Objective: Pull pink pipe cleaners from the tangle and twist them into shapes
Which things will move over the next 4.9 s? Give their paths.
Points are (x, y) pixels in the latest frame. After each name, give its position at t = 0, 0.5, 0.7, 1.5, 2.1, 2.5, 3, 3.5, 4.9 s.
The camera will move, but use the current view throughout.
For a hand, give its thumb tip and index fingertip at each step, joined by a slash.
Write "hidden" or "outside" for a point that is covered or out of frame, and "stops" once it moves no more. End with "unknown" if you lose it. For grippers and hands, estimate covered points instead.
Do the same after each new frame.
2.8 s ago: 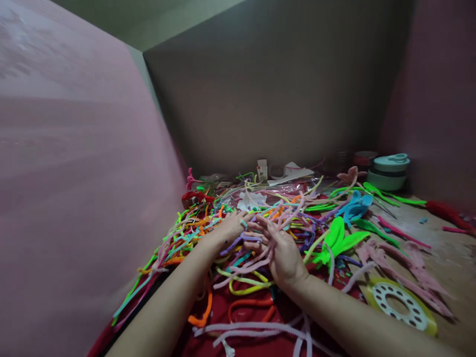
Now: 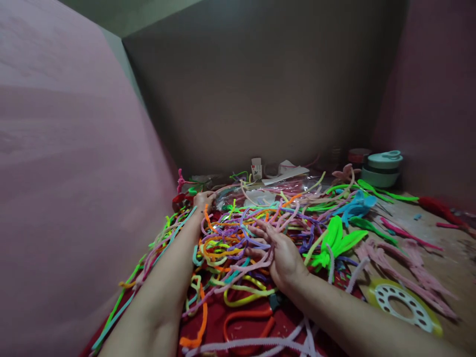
bunch of pink pipe cleaners: (269, 254) (271, 256) (272, 253) (270, 248) (271, 244) (271, 243) (263, 244) (256, 246) (251, 242)
pink pipe cleaner: (219, 190) (209, 164) (211, 154) (250, 241) hidden hidden hidden hidden hidden
left hand: (216, 194)/(215, 196) (191, 179)/(191, 178) (194, 184)/(196, 184) (230, 252)/(226, 257) (244, 254)/(247, 223) (239, 260)/(250, 250) (214, 232)/(225, 228) (262, 279)/(262, 261) (248, 256)/(242, 269)
right hand: (265, 223)/(256, 222) (266, 225)/(258, 222) (267, 224)/(259, 220) (265, 224)/(260, 227) (266, 218)/(264, 224) (270, 214)/(269, 224) (262, 219)/(261, 227) (249, 231)/(233, 244) (245, 242)/(246, 232)

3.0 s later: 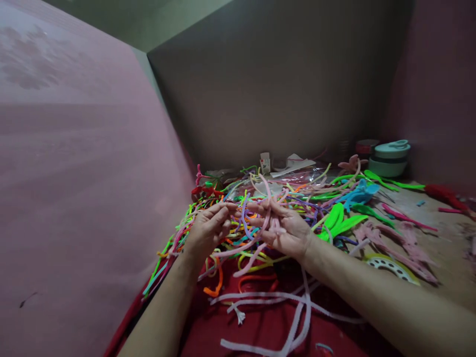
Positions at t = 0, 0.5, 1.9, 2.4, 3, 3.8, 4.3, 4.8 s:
bunch of pink pipe cleaners: (269, 220) (263, 221) (259, 219) (261, 215) (262, 214) (259, 214) (261, 219) (262, 226)
left hand: (229, 210)/(238, 209) (267, 244)/(268, 234) (257, 229)/(252, 240) (260, 228)/(256, 237) (260, 228)/(255, 236) (256, 225)/(251, 235) (261, 233)/(257, 247) (228, 181)/(227, 182)
right hand: (268, 202)/(267, 207) (257, 209)/(245, 219) (254, 219)/(255, 212) (258, 215)/(256, 206) (262, 210)/(261, 208) (259, 216)/(257, 212) (262, 213)/(265, 212) (260, 218)/(263, 220)

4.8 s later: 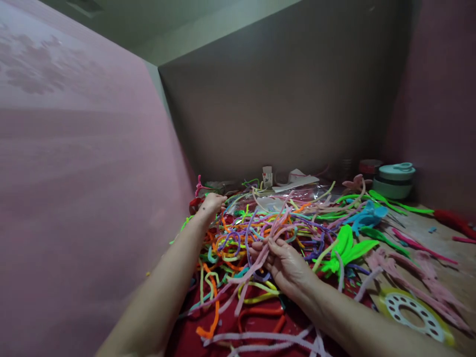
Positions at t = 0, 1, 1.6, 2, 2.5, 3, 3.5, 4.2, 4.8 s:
left hand: (230, 195)/(229, 196) (234, 211)/(239, 207) (246, 220)/(253, 213) unknown

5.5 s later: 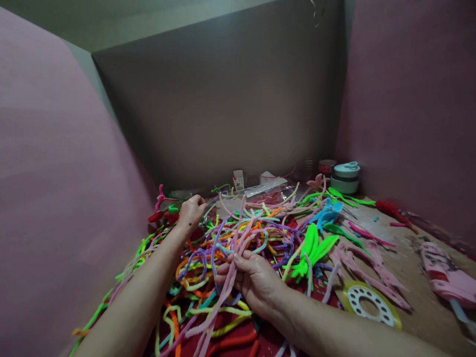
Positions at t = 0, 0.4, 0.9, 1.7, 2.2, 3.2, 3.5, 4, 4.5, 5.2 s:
bunch of pink pipe cleaners: (234, 266) (232, 270) (230, 274) (235, 267) (238, 266) (246, 244) (247, 240) (250, 230) (250, 230) (244, 250)
pink pipe cleaner: (220, 199) (211, 199) (242, 222) hidden hidden hidden hidden hidden hidden hidden
tangle of multicolored pipe cleaners: (209, 248) (209, 248) (209, 248) (211, 254) (215, 254) (221, 235) (220, 234) (216, 243) (218, 234) (213, 237)
left hand: (207, 204)/(205, 206) (205, 205)/(205, 201) (231, 279)/(236, 270) (201, 278)/(208, 275) (200, 275)/(204, 273) (206, 232)/(207, 226) (206, 245)/(213, 227) (218, 280)/(216, 282) (217, 235)/(212, 240) (205, 265)/(214, 263)
right hand: (233, 255)/(232, 259) (232, 257)/(233, 261) (228, 264)/(225, 266) (239, 252)/(241, 251) (240, 253)/(241, 251) (252, 234)/(250, 229) (255, 229)/(253, 226) (258, 216)/(256, 214) (258, 218)/(257, 216) (253, 237)/(252, 234)

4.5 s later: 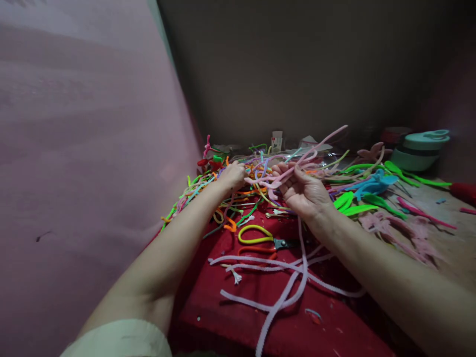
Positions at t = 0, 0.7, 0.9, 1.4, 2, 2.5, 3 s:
bunch of pink pipe cleaners: (284, 177) (274, 194) (275, 193) (281, 188) (283, 185) (284, 186) (275, 192)
white USB cable with yellow tag: hidden hidden hidden hidden (224, 185) (226, 193) (156, 181)
left hand: (250, 182)/(245, 185) (240, 198)/(247, 199) (247, 210)/(247, 210) (231, 200)/(235, 201) (216, 184)/(219, 183) (210, 181)/(214, 181) (174, 157)/(182, 162)
right hand: (294, 167)/(294, 164) (283, 186)/(284, 182) (283, 186)/(283, 180) (285, 183)/(285, 177) (290, 180)/(290, 173) (289, 182)/(288, 175) (282, 185)/(284, 184)

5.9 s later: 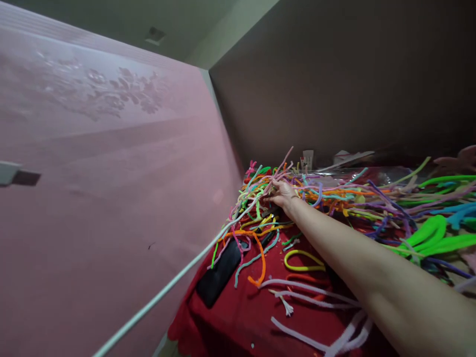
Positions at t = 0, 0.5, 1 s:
white USB cable with yellow tag: hidden (271, 273) (282, 258)

